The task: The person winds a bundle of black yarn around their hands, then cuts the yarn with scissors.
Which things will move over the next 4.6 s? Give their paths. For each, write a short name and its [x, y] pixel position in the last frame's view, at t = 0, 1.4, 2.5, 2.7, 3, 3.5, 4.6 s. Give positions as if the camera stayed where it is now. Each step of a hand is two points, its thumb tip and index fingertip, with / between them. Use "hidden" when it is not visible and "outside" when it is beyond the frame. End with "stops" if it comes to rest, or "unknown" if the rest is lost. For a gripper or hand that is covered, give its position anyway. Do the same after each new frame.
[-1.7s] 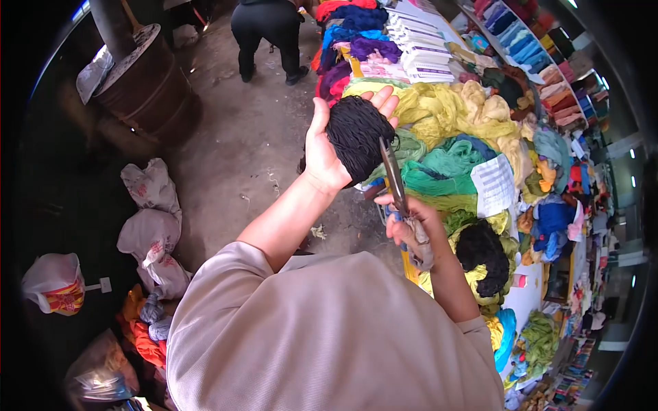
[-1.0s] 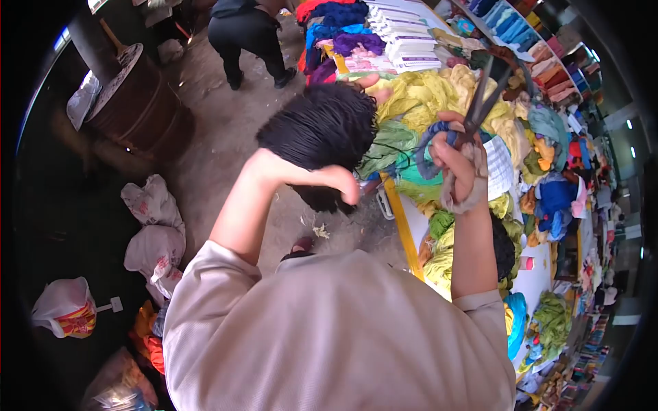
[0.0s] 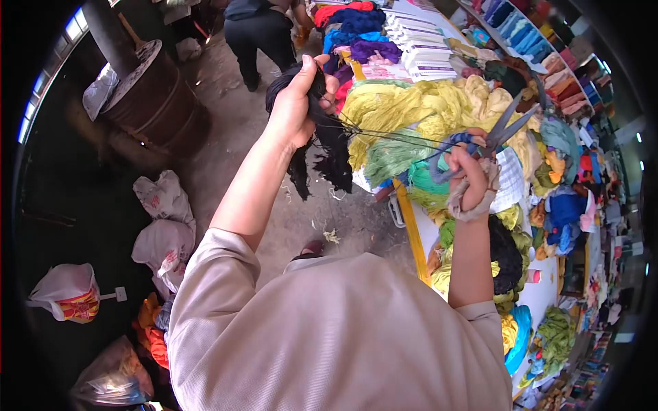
cut black yarn bundle: [319, 118] [331, 132] [327, 135] [326, 136] [348, 144] [403, 144] [340, 127]
scissors with wrapped handles: [486, 149] [464, 167] [454, 152] [454, 183] [500, 241] hidden hidden
left hand: [306, 56]/[329, 60] [354, 78]/[363, 93] [337, 65]/[349, 78] [344, 60]/[355, 75] [367, 66]/[371, 80] [431, 80]/[430, 95] [358, 62]/[363, 77]
right hand: [460, 153]/[469, 131] [447, 190]/[437, 151] [435, 166]/[435, 143] [440, 184]/[444, 170] [494, 235]/[505, 233] [505, 246]/[515, 242] [505, 185]/[501, 192]

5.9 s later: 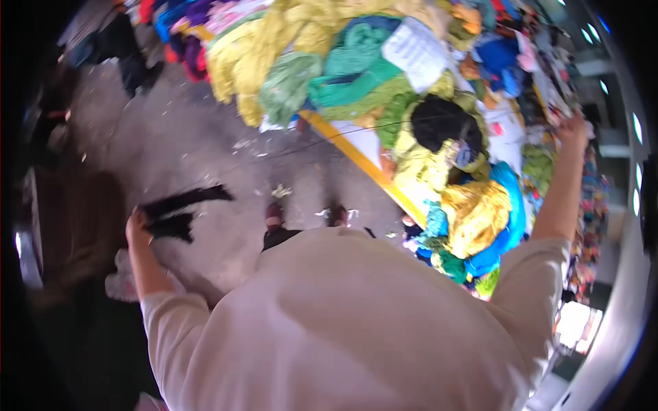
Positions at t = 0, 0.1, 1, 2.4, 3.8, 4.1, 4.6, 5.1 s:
cut black yarn bundle: [170, 211] [163, 217] [299, 135] [181, 110] [327, 81] [318, 74] [276, 71] [271, 99]
scissors with wrapped handles: [463, 151] [463, 151] [463, 151] hidden [469, 163] [417, 128] [308, 101] [434, 115]
left hand: [138, 205]/[139, 210] [135, 208]/[137, 213] [261, 74]/[289, 57] [143, 167]/[128, 100] [288, 30]/[352, 23] [271, 25]/[344, 17] [210, 31]/[296, 12] [224, 44]/[263, 32]
right hand: [571, 105]/[570, 105] [569, 95]/[566, 92] [396, 90]/[392, 95] [254, 103]/[243, 69] [466, 155]/[479, 144] [423, 133]/[406, 119] [307, 128]/[298, 110] [436, 107]/[426, 104]

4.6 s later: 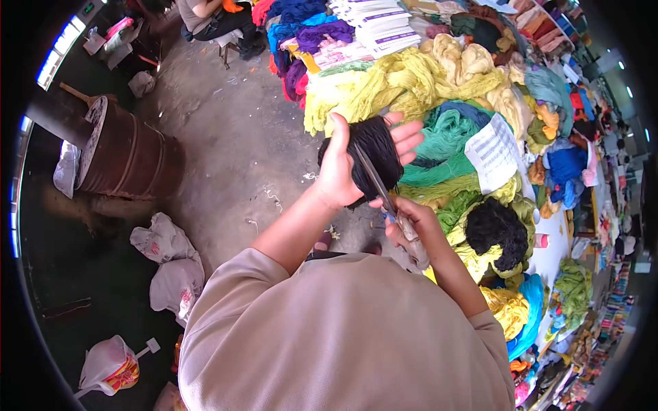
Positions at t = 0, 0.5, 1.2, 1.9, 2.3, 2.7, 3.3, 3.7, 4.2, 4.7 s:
cut black yarn bundle: [370, 154] [371, 172] [371, 136] [422, 32] [414, 42] [384, 81] stops
scissors with wrapped handles: [389, 201] [487, 226] [501, 236] [501, 236] [501, 236] [501, 236] [511, 234] [530, 324] hidden hidden
large black yarn hank: [497, 231] [497, 231] [497, 231] [497, 231] [497, 231] [497, 231] [497, 231] [513, 239] [536, 206] [501, 212]
left hand: [329, 110]/[403, 115] [334, 116]/[370, 117] [305, 74]/[341, 65] [332, 28]/[333, 30] [326, 40]/[324, 53] [360, 118]/[355, 123] [494, 225]/[511, 208] [519, 219]/[528, 217] [584, 200]/[588, 187] [375, 145]/[366, 123]
right hand: [380, 227]/[378, 206] [492, 220]/[484, 214] [398, 181]/[386, 168] [481, 52]/[480, 52] [473, 64]/[474, 61] [488, 110]/[493, 105] [503, 243]/[508, 247] [526, 323]/[531, 324] [517, 244]/[538, 241] [561, 181]/[545, 177]

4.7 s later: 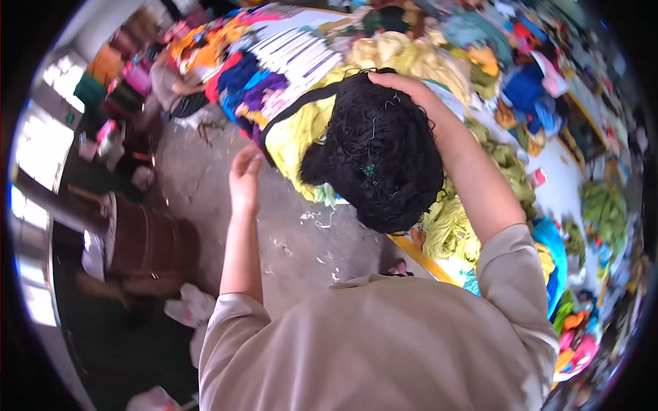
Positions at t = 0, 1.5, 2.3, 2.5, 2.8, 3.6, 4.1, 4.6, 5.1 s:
large black yarn hank: [378, 152] [234, 256] [256, 201] [244, 218] [254, 213] [268, 195] [256, 222] [270, 217] [238, 234]
left hand: [264, 157]/[258, 146] [119, 239]/[132, 220] [241, 195]/[216, 179] [206, 222]/[193, 210] [199, 240]/[191, 224] [209, 206]/[188, 192] [205, 244]/[191, 231] [226, 220]/[210, 202] [225, 223]/[211, 211]
right hand: [375, 79]/[364, 90] [200, 183]/[203, 189] [260, 227]/[256, 211] [261, 167]/[245, 169] [282, 163]/[276, 131] [285, 174]/[284, 156] [261, 188]/[268, 170] [307, 226]/[310, 219] [243, 260]/[235, 247]

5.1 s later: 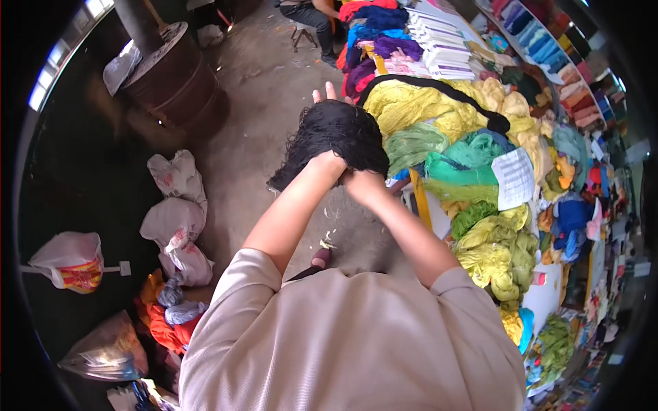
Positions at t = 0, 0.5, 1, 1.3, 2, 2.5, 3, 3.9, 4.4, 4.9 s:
large black yarn hank: [337, 139] [328, 141] [343, 132] [389, 133] [386, 146] [400, 127] [406, 149] [438, 183] [371, 153] [381, 154]
left hand: [359, 121]/[350, 100] [342, 114]/[334, 96] [351, 124]/[335, 96] [341, 120]/[330, 98] [333, 94]/[332, 63] [434, 116]/[451, 91] [368, 114]/[382, 90] [439, 247]/[496, 174] [298, 66]/[406, 63] [316, 68]/[418, 82]
right hand: [341, 165]/[340, 148] [325, 147]/[330, 125] [378, 96]/[381, 77] [489, 89]/[476, 70] [480, 167]/[494, 155] [426, 178]/[455, 156] [493, 173]/[511, 155] [431, 217]/[468, 177] [417, 191]/[451, 158] [445, 141]/[445, 139]

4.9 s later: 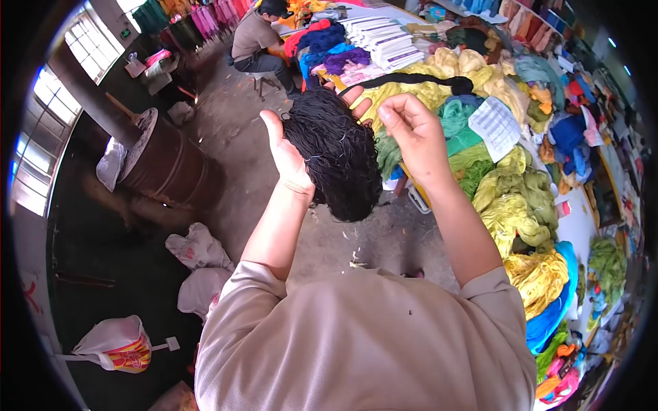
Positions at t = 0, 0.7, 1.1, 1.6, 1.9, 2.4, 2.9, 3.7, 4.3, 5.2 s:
large black yarn hank: [334, 149] [346, 161] [352, 162] [357, 169] [355, 173] [356, 161] [337, 144] [360, 121] [356, 118] [353, 118]
left hand: [258, 108]/[338, 82] [277, 106]/[358, 91] [284, 102]/[368, 96] [358, 128]/[376, 111] [380, 143]/[387, 139] [323, 102]/[371, 102] [291, 96]/[331, 83] [292, 74]/[279, 21] [331, 4]/[357, 15] [338, 6]/[354, 19]
right hand: [377, 115]/[379, 114] [373, 144]/[378, 137] [393, 136]/[390, 136] [395, 134]/[387, 140] [415, 113]/[385, 96] [408, 115]/[411, 88] [413, 148]/[423, 120] [416, 76]/[407, 68] [398, 102]/[402, 83] [418, 76]/[424, 78]

